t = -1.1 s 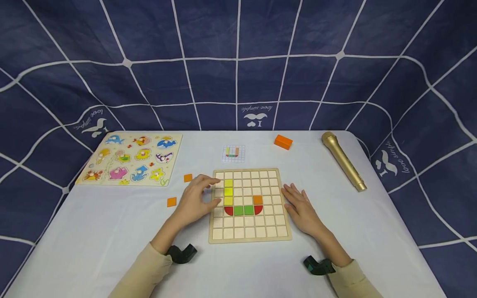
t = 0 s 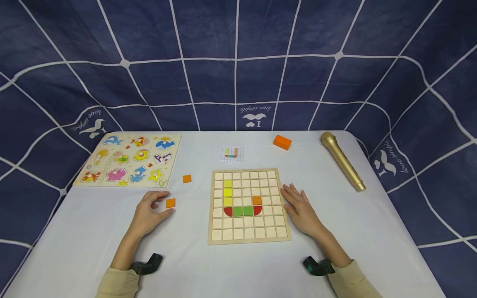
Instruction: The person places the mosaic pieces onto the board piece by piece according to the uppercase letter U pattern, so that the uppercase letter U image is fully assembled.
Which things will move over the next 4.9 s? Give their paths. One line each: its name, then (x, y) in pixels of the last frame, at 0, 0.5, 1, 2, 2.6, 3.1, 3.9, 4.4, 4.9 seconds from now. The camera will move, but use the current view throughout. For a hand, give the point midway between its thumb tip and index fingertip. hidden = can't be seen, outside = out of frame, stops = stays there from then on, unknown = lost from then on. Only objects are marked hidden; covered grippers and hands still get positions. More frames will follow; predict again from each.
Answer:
orange square mosaic tile: (171, 203) (171, 203) (173, 203) (243, 183) (256, 190) stops
left hand: (165, 204) (165, 206) (165, 206) (240, 186) (254, 192) (254, 193) (185, 177) (182, 178) (183, 181)

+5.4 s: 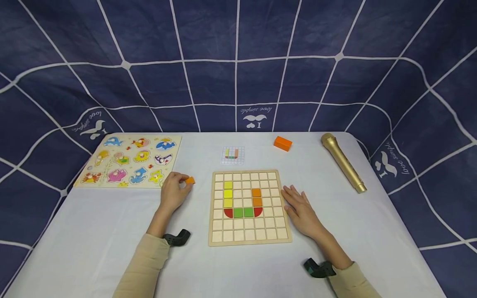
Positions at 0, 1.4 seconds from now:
orange square mosaic tile: (190, 180) (256, 183)
left hand: (185, 182) (254, 185)

